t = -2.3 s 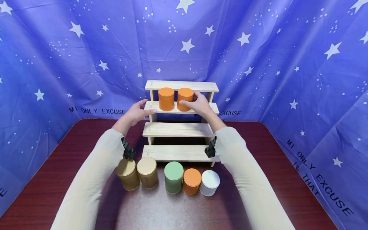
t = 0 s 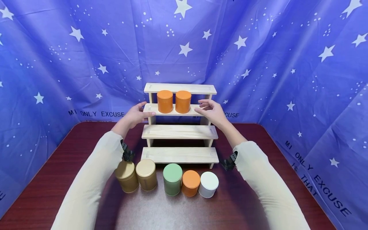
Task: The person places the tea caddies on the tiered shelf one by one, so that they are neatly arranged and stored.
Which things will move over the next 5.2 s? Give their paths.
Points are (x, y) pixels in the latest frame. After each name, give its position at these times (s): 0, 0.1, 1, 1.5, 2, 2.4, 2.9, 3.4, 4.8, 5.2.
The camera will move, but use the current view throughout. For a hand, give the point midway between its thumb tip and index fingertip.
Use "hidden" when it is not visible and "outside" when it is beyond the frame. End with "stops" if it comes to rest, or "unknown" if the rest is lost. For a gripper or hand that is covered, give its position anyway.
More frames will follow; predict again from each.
right hand: (199, 105) (199, 107) (203, 126) (205, 136) (208, 145) (211, 152) (213, 164) (215, 176) (212, 186) (212, 186)

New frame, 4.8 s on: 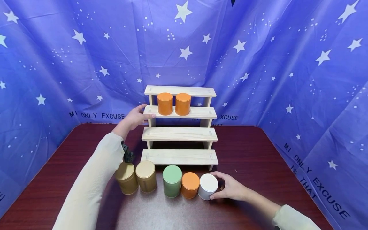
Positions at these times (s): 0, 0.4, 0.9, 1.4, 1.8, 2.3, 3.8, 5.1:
white tea caddy: (208, 187) (208, 186) (211, 184) (216, 179) (222, 172) (224, 163) (218, 133) (208, 109)
right hand: (211, 187) (211, 187) (214, 184) (220, 179) (225, 173) (229, 164) (221, 133) (212, 109)

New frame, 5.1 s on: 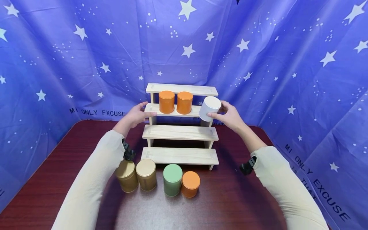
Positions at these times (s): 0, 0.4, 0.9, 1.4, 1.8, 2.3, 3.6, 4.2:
white tea caddy: (210, 109) (207, 106) (207, 103) (206, 102) (204, 101) (201, 101) stops
right hand: (214, 108) (211, 106) (211, 102) (210, 102) (208, 100) stops

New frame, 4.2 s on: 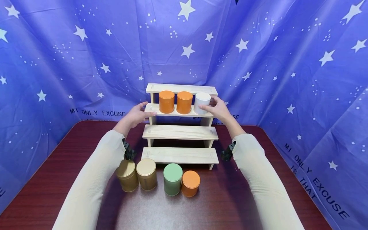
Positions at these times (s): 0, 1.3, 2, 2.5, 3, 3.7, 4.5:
right hand: (206, 101) (216, 113) (212, 131) (208, 145) (204, 160) (200, 178) (194, 185)

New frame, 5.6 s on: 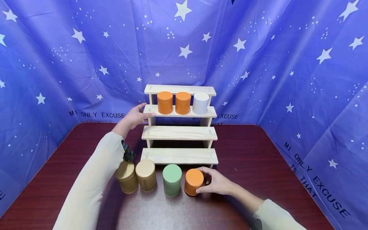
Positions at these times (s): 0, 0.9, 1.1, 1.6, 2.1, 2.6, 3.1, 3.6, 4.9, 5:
orange tea caddy: (194, 182) (202, 169) (204, 165) (207, 154) (208, 144) (207, 137) (206, 131) (204, 128) stops
right hand: (197, 182) (207, 170) (208, 165) (212, 154) (212, 144) (212, 137) (211, 131) (208, 128) (206, 125) (207, 125)

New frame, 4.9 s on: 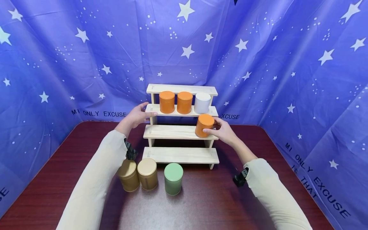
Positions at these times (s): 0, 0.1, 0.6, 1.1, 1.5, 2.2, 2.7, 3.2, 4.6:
left hand: (154, 108) (154, 108) (154, 107) (154, 108) (152, 107) (145, 118) (143, 131) (140, 149) (134, 172)
right hand: (208, 124) (208, 124) (207, 125) (210, 130) (211, 135) stops

